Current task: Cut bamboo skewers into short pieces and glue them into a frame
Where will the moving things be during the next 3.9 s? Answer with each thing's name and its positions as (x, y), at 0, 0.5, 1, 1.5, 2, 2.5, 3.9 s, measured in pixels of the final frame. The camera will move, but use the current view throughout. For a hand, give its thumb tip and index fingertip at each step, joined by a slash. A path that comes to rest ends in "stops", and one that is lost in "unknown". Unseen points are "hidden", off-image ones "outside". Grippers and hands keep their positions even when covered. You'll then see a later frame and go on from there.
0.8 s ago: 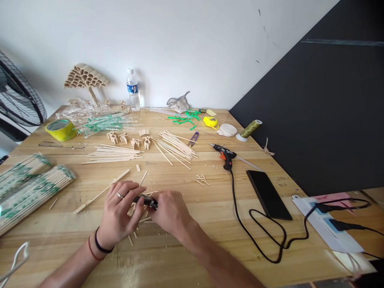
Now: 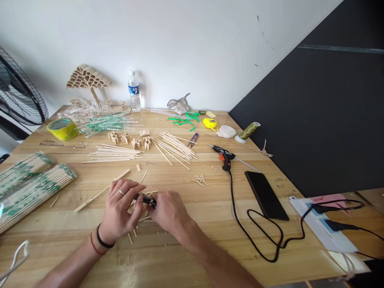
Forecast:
metal cutting pliers with black handles: (147, 201) (142, 198) (141, 197) (144, 194) (148, 198) (143, 192) (164, 177)
narrow bamboo stick frame: (103, 191) (103, 191) (103, 191) (103, 191) (103, 191) (103, 191) (118, 177)
short bamboo skewer piece: (143, 178) (141, 181) (139, 181) (141, 178) (144, 178) (134, 170) (148, 184)
left hand: (140, 195)/(147, 190) (139, 190)/(134, 187) (141, 190)/(125, 204) (137, 187)/(139, 182) (141, 195)/(147, 187) (132, 186)/(141, 178) (123, 174)/(120, 171)
right hand: (147, 202)/(148, 204) (147, 202)/(151, 201) (149, 200)/(151, 196) (153, 198)/(155, 192) (148, 200)/(152, 196) (155, 196)/(156, 194) (157, 182)/(156, 187)

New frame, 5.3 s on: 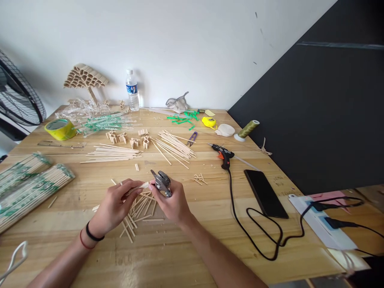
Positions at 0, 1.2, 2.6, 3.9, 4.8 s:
metal cutting pliers with black handles: (162, 183) (150, 189) (148, 186) (151, 191) (157, 180)
narrow bamboo stick frame: (119, 198) (122, 199) (122, 202) (126, 199) (82, 191)
left hand: (141, 190)/(146, 186) (133, 191)/(139, 190) (134, 196)/(138, 194) (138, 191)/(143, 188) (108, 168)/(105, 158)
right hand: (152, 184)/(151, 187) (161, 189)/(153, 180) (158, 190)/(156, 187) (151, 194)/(144, 182) (153, 188)/(160, 194)

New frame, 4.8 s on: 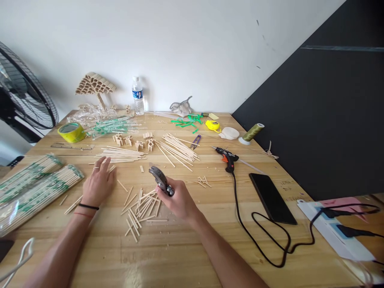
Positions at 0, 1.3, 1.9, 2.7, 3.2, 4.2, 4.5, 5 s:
metal cutting pliers with black handles: (161, 181) (161, 177) (167, 175) (195, 166) (198, 166) (193, 166) (164, 181) (155, 185)
narrow bamboo stick frame: (90, 190) (99, 191) (121, 188) (114, 187) (120, 188) (133, 180) (133, 178) (131, 197)
long bamboo skewer: hidden hidden (147, 188) (165, 176) (167, 173) (162, 164) (157, 158) (174, 171)
left hand: (114, 169)/(112, 159) (122, 178)/(122, 180) (133, 187)/(138, 186) (133, 183)/(140, 171) (136, 182)/(143, 178) (134, 182)/(141, 175) (132, 182)/(137, 177) (141, 192)/(148, 187)
right hand: (157, 188)/(164, 195) (159, 183)/(164, 193) (157, 182)/(159, 189) (177, 168)/(178, 171) (181, 165)/(182, 169) (178, 167)/(174, 170) (165, 183)/(161, 179) (164, 189)/(158, 180)

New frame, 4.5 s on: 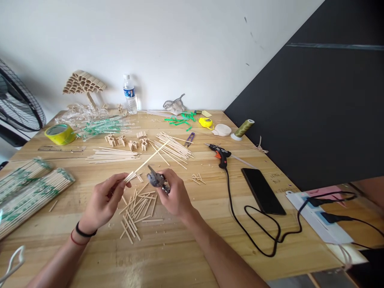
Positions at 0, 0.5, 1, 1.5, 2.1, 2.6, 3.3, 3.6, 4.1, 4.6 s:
metal cutting pliers with black handles: (158, 181) (150, 185) (149, 186) (146, 190) (145, 190) (147, 188) (148, 184) (147, 192) (147, 194) (144, 192)
narrow bamboo stick frame: (127, 180) (124, 199) (122, 203) (119, 202) (120, 203) (127, 197) (126, 199) (123, 206) (121, 207) (118, 203)
long bamboo skewer: (150, 158) (168, 170) (168, 172) (164, 176) (164, 176) (162, 167) (160, 166) (164, 174) (165, 179) (164, 179)
left hand: (125, 184)/(130, 178) (134, 194)/(142, 188) (134, 194)/(139, 195) (135, 193)/(140, 189) (135, 194)/(138, 195) (136, 194)/(136, 201) (136, 192)/(137, 201) (133, 196)/(140, 192) (131, 198)/(139, 195) (131, 195)/(138, 194)
right hand: (159, 183)/(155, 179) (158, 189)/(152, 180) (157, 190)/(151, 180) (154, 193)/(148, 182) (154, 194)/(149, 186) (155, 192)/(155, 192) (155, 191)/(154, 188) (154, 191)/(150, 184) stops

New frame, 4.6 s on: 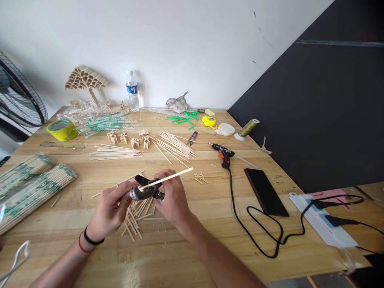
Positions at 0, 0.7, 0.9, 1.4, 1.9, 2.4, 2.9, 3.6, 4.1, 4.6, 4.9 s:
metal cutting pliers with black handles: (146, 190) (148, 197) (150, 190) (152, 186) (157, 178) (171, 172) (171, 172) (154, 184) (168, 170) (175, 175) (178, 170)
narrow bamboo stick frame: (121, 201) (126, 199) (123, 201) (127, 197) (133, 188) (133, 183) (133, 183) (123, 194) (126, 193) (125, 199) (126, 197)
long bamboo skewer: (167, 178) (170, 190) (170, 178) (170, 169) (176, 163) (180, 161) (179, 161) (171, 166) (156, 163) (163, 177) (162, 182)
left hand: (133, 193)/(140, 192) (136, 197)/(137, 209) (136, 194)/(145, 195) (140, 194)/(144, 193) (137, 186)/(144, 185) (136, 183)/(139, 182) (137, 184)/(140, 183) (139, 191)/(138, 194) (132, 191)/(130, 203) (145, 198)/(144, 203) (141, 194)/(150, 192)
right hand: (158, 190)/(152, 182) (159, 188)/(153, 184) (160, 191)/(153, 183) (161, 189)/(154, 181) (163, 185)/(158, 177) (169, 174)/(166, 175) (168, 174)/(166, 175) (161, 189)/(154, 180) (174, 179)/(168, 170) (156, 180)/(154, 184) (162, 173)/(162, 184)

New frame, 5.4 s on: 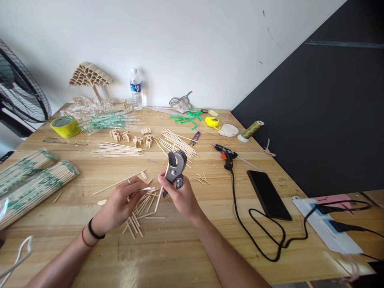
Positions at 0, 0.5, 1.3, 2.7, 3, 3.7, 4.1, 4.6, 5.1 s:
metal cutting pliers with black handles: (175, 171) (163, 174) (176, 191) (184, 210) stops
black and orange glue gun: (227, 154) (227, 154) (227, 154) (224, 154) (230, 143) (179, 166) (172, 194) (170, 199) (168, 205)
narrow bamboo stick frame: (129, 196) (120, 187) (113, 185) (138, 182) (141, 183) (136, 179) (135, 178) (135, 177) (139, 180)
long bamboo skewer: (164, 178) (165, 181) (166, 186) stops
left hand: (145, 190)/(152, 192) (138, 180)/(138, 186) (128, 173)/(127, 183) (138, 182)/(145, 185) (139, 182)/(145, 182) (134, 180)/(135, 185) (128, 179)/(131, 186) (128, 181)/(131, 186) (130, 183)/(136, 188)
right hand: (159, 177)/(159, 182) (170, 182)/(168, 179) (181, 195)/(182, 193) (221, 154)/(226, 151) (223, 145)/(227, 142) (169, 180)/(168, 175) (160, 201)/(164, 206) unknown

